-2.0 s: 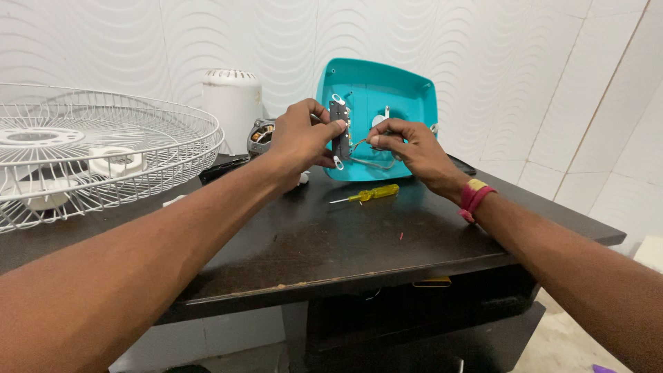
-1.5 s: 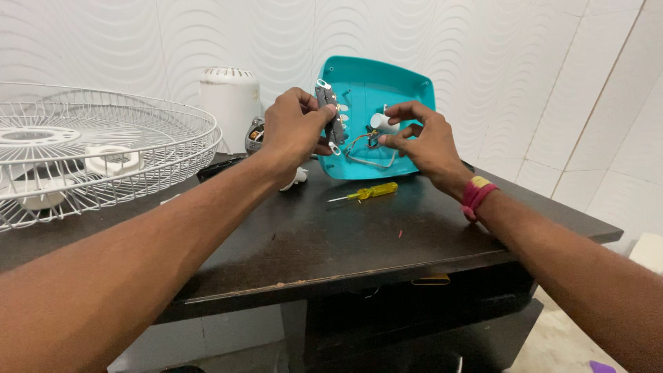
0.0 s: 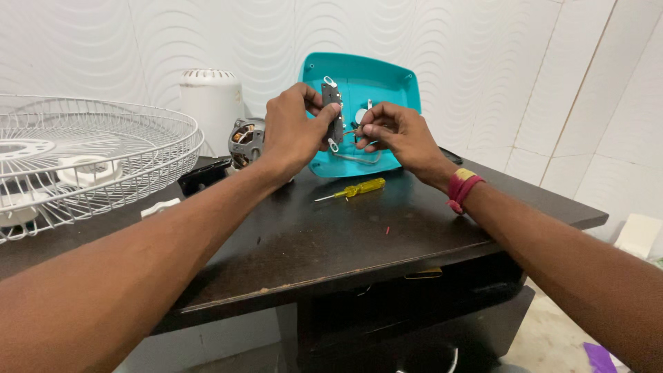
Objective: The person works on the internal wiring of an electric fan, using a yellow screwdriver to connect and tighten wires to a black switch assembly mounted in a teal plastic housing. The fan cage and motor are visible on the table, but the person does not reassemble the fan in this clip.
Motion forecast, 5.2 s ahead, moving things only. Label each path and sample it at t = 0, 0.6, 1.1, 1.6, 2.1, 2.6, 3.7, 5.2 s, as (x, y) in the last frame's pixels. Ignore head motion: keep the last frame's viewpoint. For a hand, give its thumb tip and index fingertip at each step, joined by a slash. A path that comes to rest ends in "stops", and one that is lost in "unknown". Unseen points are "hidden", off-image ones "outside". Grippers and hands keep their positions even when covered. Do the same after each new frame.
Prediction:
black switch assembly with white buttons: (333, 114) (333, 119) (335, 121) (347, 114) (345, 114) (347, 116) (349, 116) (353, 111)
left hand: (338, 107)/(322, 110) (334, 119)/(321, 115) (335, 117)/(321, 118) (343, 105)/(332, 106) (343, 107)/(334, 112) (344, 106)/(334, 112) (346, 108)/(336, 114) (354, 109)/(340, 102)

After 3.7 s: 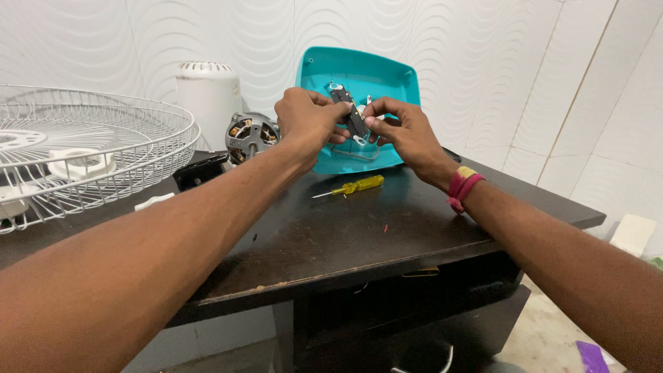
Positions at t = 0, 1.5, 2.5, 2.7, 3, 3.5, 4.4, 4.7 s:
black switch assembly with white buttons: (349, 113) (354, 109) (353, 113) (354, 114) (343, 104) (328, 98) (326, 110) (326, 147)
bundle of thin electrical wires: (366, 138) (362, 142) (362, 143) (363, 139) (358, 130) (350, 129) stops
left hand: (347, 105)/(337, 111) (355, 106)/(341, 99) (357, 107)/(343, 101) (354, 112)/(341, 107) (348, 95)/(326, 87) (330, 92)/(318, 84) (326, 103)/(310, 108) (325, 128)/(309, 121)
right hand: (366, 121)/(364, 122) (364, 124)/(361, 129) (363, 128)/(363, 128) (365, 127)/(368, 111) (376, 112)/(373, 97) (363, 137)/(360, 132) (362, 142)/(360, 137) (366, 137)/(363, 138)

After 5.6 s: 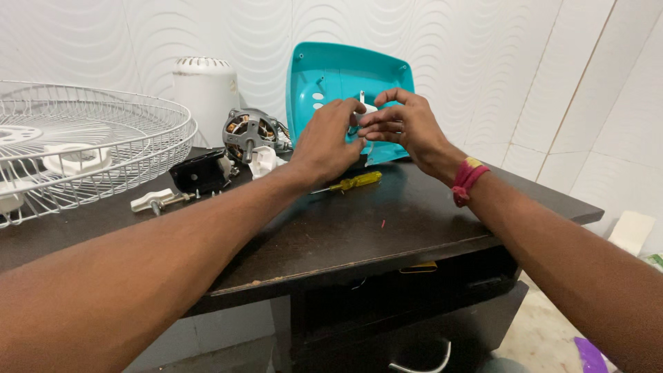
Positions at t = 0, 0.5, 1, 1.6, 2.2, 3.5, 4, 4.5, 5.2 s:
black switch assembly with white buttons: (356, 165) (356, 165) (356, 165) (356, 165) (356, 165) (356, 165) (356, 165) (356, 165) (342, 160)
bundle of thin electrical wires: (354, 131) (357, 132) (361, 138) (358, 144) (353, 128) (358, 129) (357, 132) (350, 133) (349, 129)
left hand: (362, 138)/(361, 111) (354, 128)/(355, 124) (353, 137)/(357, 134) (359, 133)/(359, 134) (346, 128)/(347, 109) (348, 129)/(352, 126) (351, 130)/(352, 127) (337, 145)/(343, 144) (339, 135)/(341, 131)
right hand: (383, 114)/(379, 103) (380, 109)/(390, 99) (372, 146)/(368, 145) (355, 157)/(354, 158) (359, 137)/(369, 123) (366, 124)/(364, 133) (363, 126)/(362, 130) (364, 142)/(358, 142) (347, 166)/(349, 156)

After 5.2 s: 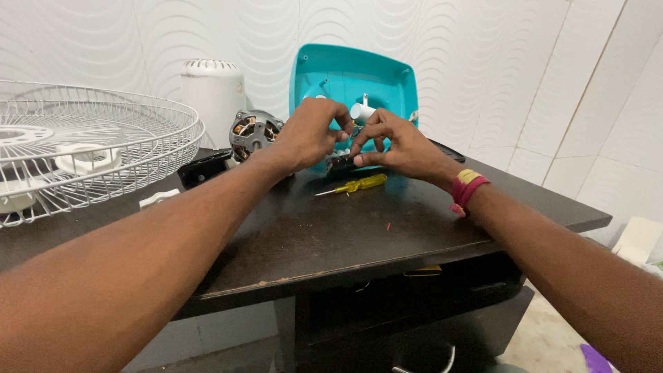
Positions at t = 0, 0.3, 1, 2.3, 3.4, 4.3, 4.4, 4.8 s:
black switch assembly with white buttons: (349, 162) (355, 149) (359, 150) (360, 144) stops
left hand: (345, 137)/(347, 133) (351, 130)/(356, 122) (348, 136)/(355, 130) (353, 138)/(358, 130) (355, 134)/(358, 131) (361, 130)/(356, 138) (360, 130)/(356, 137) (356, 132)/(355, 138)
right hand: (352, 168)/(354, 158) (363, 144)/(364, 145) (369, 134)/(370, 121) (373, 129)/(371, 127) (376, 125)/(374, 121) stops

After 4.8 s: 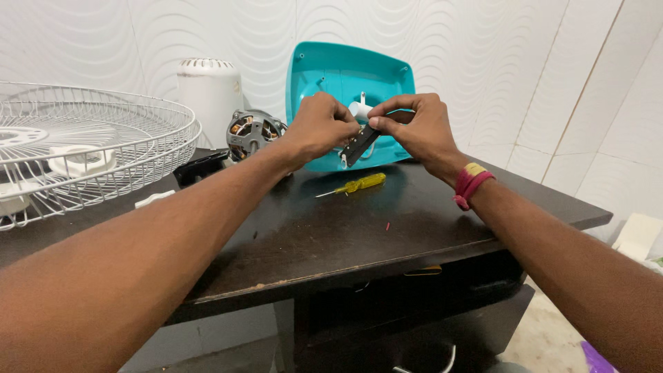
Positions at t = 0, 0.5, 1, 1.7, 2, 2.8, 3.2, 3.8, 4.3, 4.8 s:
black switch assembly with white buttons: (360, 143) (359, 145) (359, 145) (358, 146) (363, 144) (372, 168) (364, 165) (392, 99) (395, 102) (389, 102)
yellow screwdriver: (358, 183) (358, 183) (358, 183) (358, 183) (358, 183) (358, 183) (356, 183) (337, 185) stops
left hand: (354, 130)/(353, 135) (350, 128)/(347, 135) (349, 127)/(354, 130) (348, 133)/(348, 134) (331, 120)/(349, 111) (347, 143)/(332, 148) (351, 187)/(337, 175) (305, 61)/(301, 63) (321, 142)/(320, 135) (336, 159)/(333, 155)
right hand: (374, 122)/(372, 115) (371, 125)/(372, 119) (373, 125)/(373, 119) (370, 126)/(373, 119) (375, 126)/(375, 120) (380, 128)/(373, 130) (365, 174)/(356, 166) (406, 88)/(388, 90) (403, 89)/(400, 99) (395, 90)/(393, 102)

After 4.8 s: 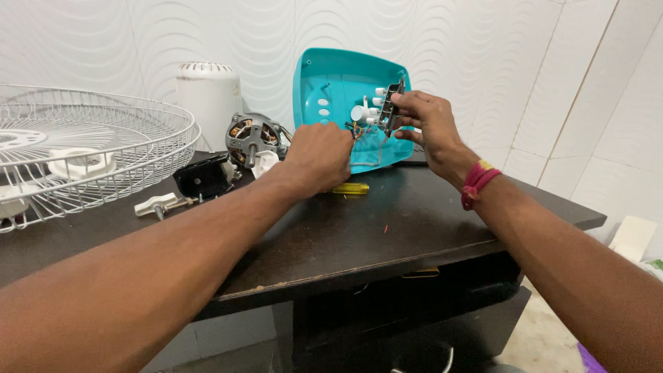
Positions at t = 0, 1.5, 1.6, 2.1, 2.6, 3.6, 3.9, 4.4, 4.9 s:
black switch assembly with white buttons: (390, 108) (412, 100) (408, 100) (395, 98) (356, 111) (325, 116) stops
left hand: (337, 164)/(334, 160) (310, 98)/(300, 79) (299, 95)/(280, 66) (302, 80)/(288, 92) (297, 82)/(297, 99) (321, 108)/(311, 109) (327, 131)/(310, 114) stops
right hand: (396, 96)/(393, 107) (418, 92)/(413, 97) (415, 91)/(407, 98) (403, 90)/(395, 97) (358, 103)/(360, 102) (319, 109)/(338, 104) (318, 111)/(327, 109) (341, 86)/(343, 97) (346, 101)/(346, 105)

